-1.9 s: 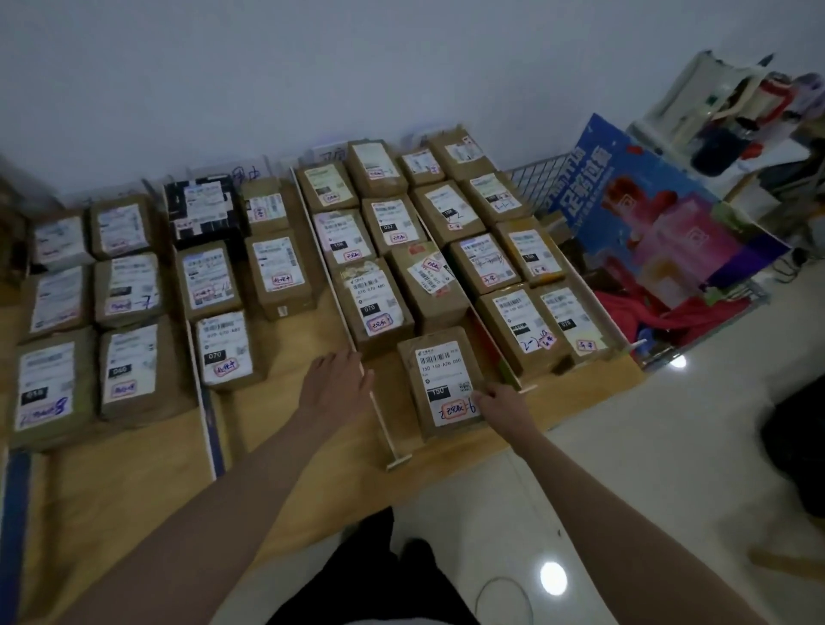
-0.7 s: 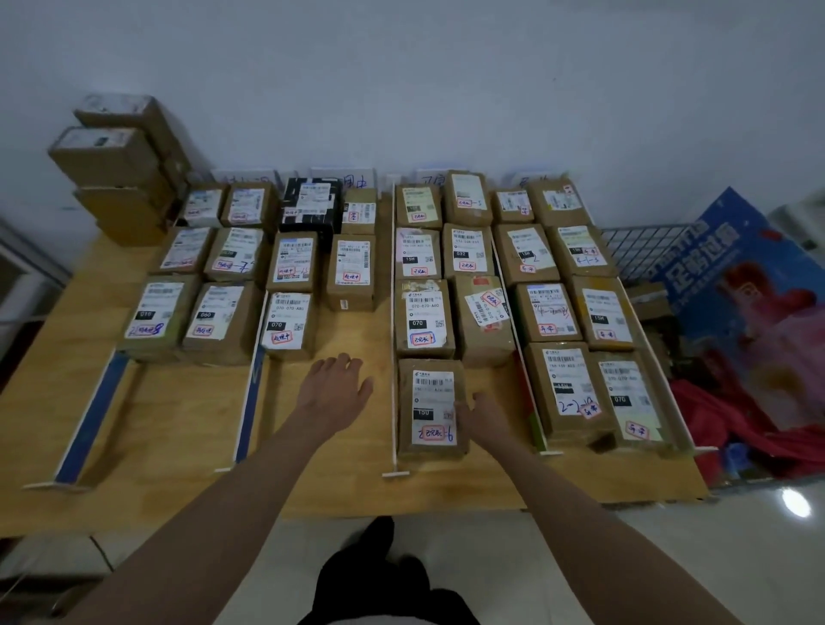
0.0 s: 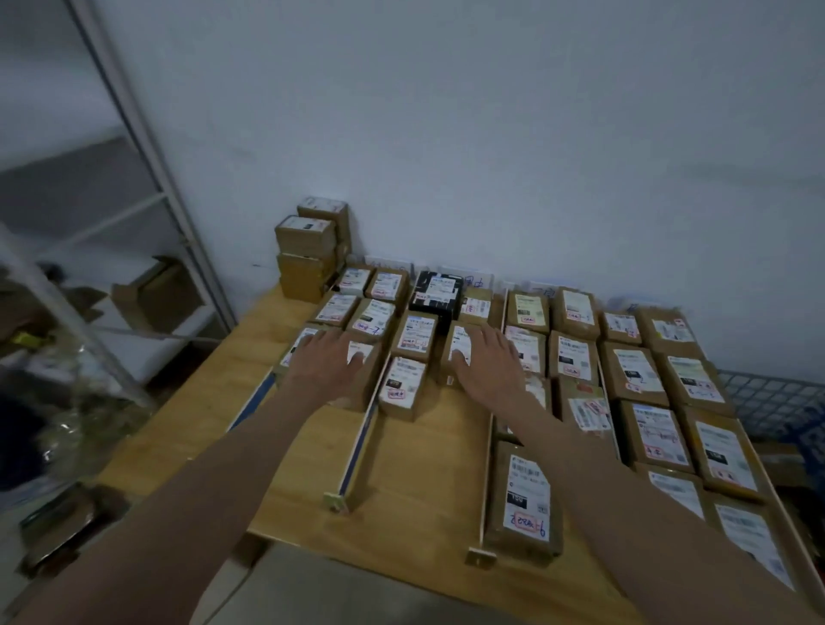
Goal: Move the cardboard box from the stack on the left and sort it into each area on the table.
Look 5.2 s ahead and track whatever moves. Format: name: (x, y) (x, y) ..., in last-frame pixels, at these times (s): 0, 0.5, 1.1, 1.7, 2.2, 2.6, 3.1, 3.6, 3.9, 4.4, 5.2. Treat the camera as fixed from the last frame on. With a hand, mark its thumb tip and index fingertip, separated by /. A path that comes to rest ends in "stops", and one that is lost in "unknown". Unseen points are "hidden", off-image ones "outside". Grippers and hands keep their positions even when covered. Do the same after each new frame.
cardboard box with white 150 label and red stamp: (305, 235) (305, 235) (305, 235) (305, 235) (304, 234) (297, 235) (291, 238) (281, 228) (280, 237) (261, 312) (257, 414)
left hand: (359, 352)/(352, 338) (219, 327)/(216, 309) (194, 269)/(196, 258) (268, 221)/(265, 219) (290, 224)/(280, 233) (288, 225)/(275, 230) (280, 227)/(279, 238) (258, 206)/(260, 226) (240, 226)/(241, 232) (223, 305)/(231, 304) (183, 390)/(190, 378)
right hand: (457, 347)/(469, 324) (308, 323)/(327, 306) (266, 277)/(287, 265) (314, 229)/(325, 229) (316, 227)/(326, 228) (307, 229)/(324, 229) (305, 228)/(307, 234) (291, 220)/(297, 234) (288, 230)/(296, 246) (275, 314)/(269, 330) (266, 423)/(279, 432)

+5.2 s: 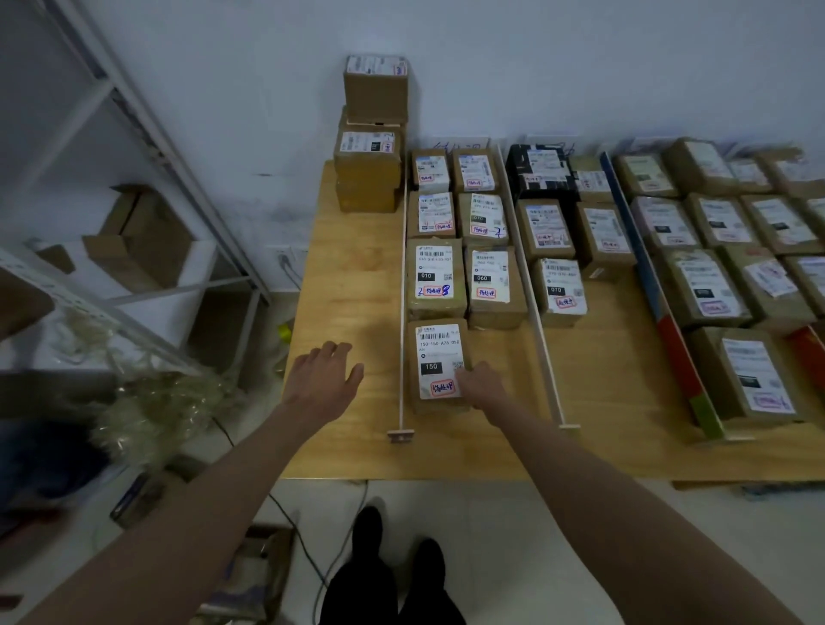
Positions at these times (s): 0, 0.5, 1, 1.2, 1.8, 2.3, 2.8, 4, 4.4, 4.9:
cardboard box with large white label: (376, 86) (376, 86) (376, 86) (376, 86) (376, 86) (376, 86) (376, 87) (360, 93) (365, 118) (370, 185)
left hand: (361, 360)/(348, 342) (351, 376)/(342, 356) (373, 304)/(359, 288) (369, 255)/(354, 240) (337, 161)/(326, 155) (347, 75)/(336, 73) (343, 60)/(342, 68) (349, 76)/(347, 76) (351, 106)/(346, 99) (362, 177)/(354, 174)
right hand: (462, 371)/(469, 375) (456, 362)/(462, 369) (483, 285)/(493, 268) (475, 237)/(487, 215) (411, 159)/(425, 141) (396, 80)/(408, 69) (401, 66)/(414, 54) (372, 60)/(371, 94) (390, 97)/(395, 112) (444, 180)/(450, 165)

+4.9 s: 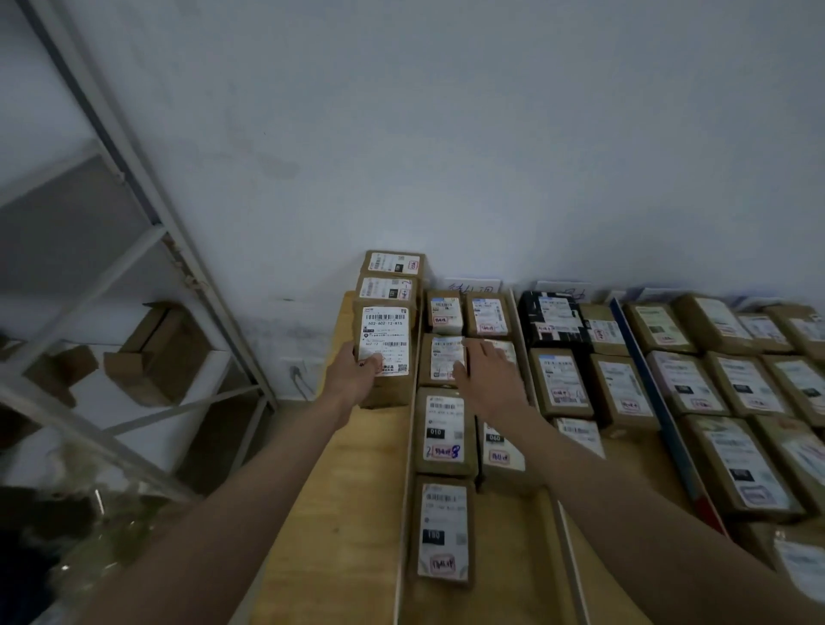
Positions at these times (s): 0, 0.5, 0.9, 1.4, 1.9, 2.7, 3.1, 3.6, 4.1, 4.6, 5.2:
cardboard box with large white label: (384, 350) (477, 460) (538, 526) (532, 538) stops
taped cardboard box with white 122 label: (387, 290) (387, 290) (387, 290) (387, 290) (387, 290) (387, 290) (387, 290) (384, 294) (377, 309) (380, 306) (436, 326)
left hand: (376, 353)/(369, 345) (475, 473)/(464, 455) (539, 536)/(522, 515) (532, 555)/(516, 529) (526, 485)/(502, 474) (354, 324)/(341, 308) (357, 295)/(348, 287) (369, 297)/(359, 294) (360, 305)/(344, 304) (361, 289)/(354, 281) (385, 317)/(383, 302)
right hand: (457, 360)/(464, 341) (566, 456)/(571, 435) (618, 485)/(622, 458) (625, 512)/(629, 488) (623, 476)/(625, 451) (437, 340)/(446, 319) (415, 303)/(425, 291) (398, 293)/(408, 288) (399, 298)/(409, 302) (392, 300)/(400, 318) (456, 320)/(460, 344)

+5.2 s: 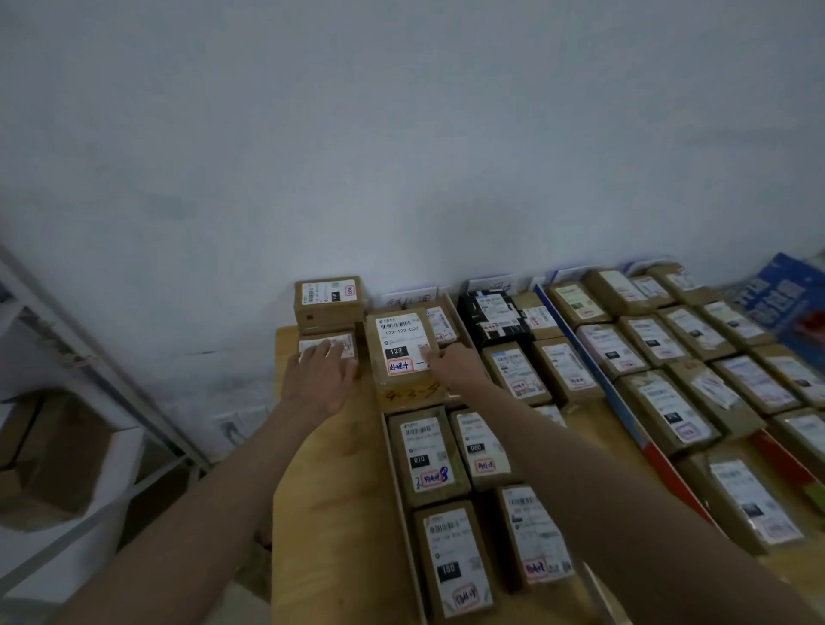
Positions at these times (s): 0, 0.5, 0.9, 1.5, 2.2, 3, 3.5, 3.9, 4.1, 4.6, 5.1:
taped cardboard box with white 122 label: (404, 354) (512, 390) (663, 442) (661, 443) (601, 436) stops
left hand: (350, 358)/(340, 341) (451, 401)/(429, 376) (602, 463)/(564, 433) (617, 435)/(584, 411) (569, 413)/(546, 397) (580, 418)/(546, 393) (447, 471)/(409, 442) (344, 482)/(315, 449) (318, 452)/(292, 423) (316, 384)/(298, 368) (321, 374)/(311, 362)
right hand: (425, 345)/(434, 368) (542, 390)/(549, 414) (707, 449)/(711, 474) (692, 442)/(704, 464) (628, 439)/(631, 454) (652, 392)/(643, 361) (560, 430)/(552, 392) (464, 452)/(466, 412) (428, 433)/(435, 394) (370, 370)/(371, 363) (350, 377)/(341, 358)

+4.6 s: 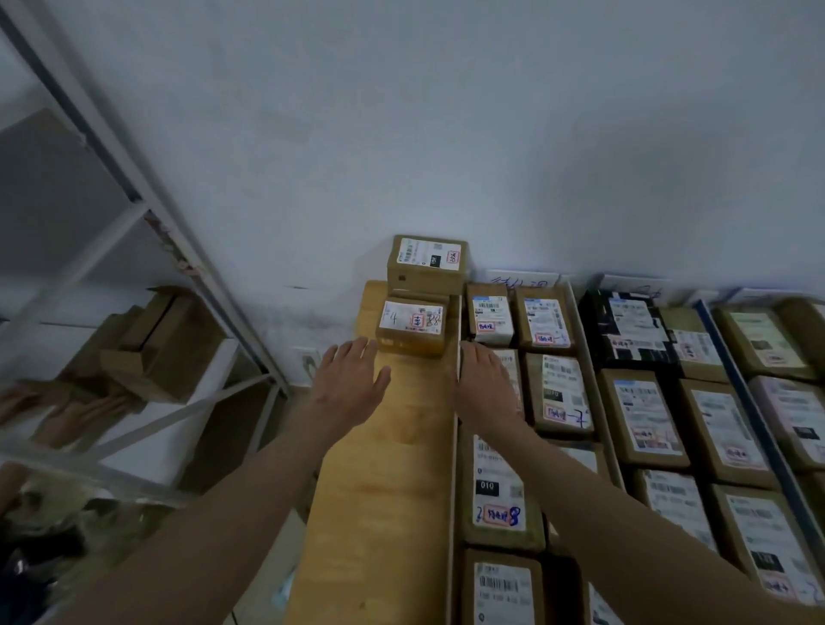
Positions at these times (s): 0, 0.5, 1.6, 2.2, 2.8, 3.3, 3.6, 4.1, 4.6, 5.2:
small cardboard box with red-scribbled label: (412, 325) (408, 324) (401, 341) (469, 402) (631, 601) outside outside outside outside outside
left hand: (388, 363)/(374, 337) (399, 345)/(392, 328) (373, 334)/(356, 321) (387, 426)/(371, 379) (461, 611)/(439, 507) outside/(645, 619) outside outside outside/(616, 610) outside/(630, 594)
right hand: (453, 364)/(457, 354) (429, 358)/(424, 333) (427, 344)/(427, 352) (502, 426)/(502, 440) outside outside outside outside outside outside

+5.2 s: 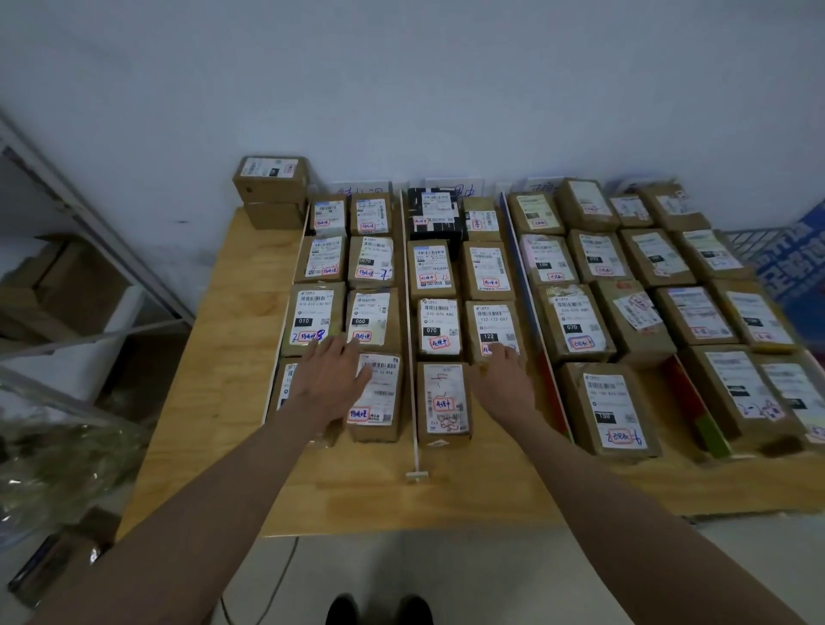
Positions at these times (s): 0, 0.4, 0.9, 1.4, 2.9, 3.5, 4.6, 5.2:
brown cardboard box with 158 label: (271, 178) (271, 178) (271, 178) (271, 178) (254, 184) (240, 155) (356, 282) (607, 402)
left hand: (368, 361)/(356, 339) (284, 312)/(275, 288) (159, 276)/(159, 250) (167, 217)/(163, 199) (242, 181)/(239, 184) (191, 138)/(193, 139) (259, 266)/(268, 243) (517, 392)/(499, 353)
right hand: (474, 364)/(491, 347) (409, 305)/(429, 277) (264, 283)/(296, 258) (246, 221)/(270, 207) (268, 178)/(282, 184) (247, 149)/(260, 163) (359, 290)/(376, 313) (639, 432)/(636, 455)

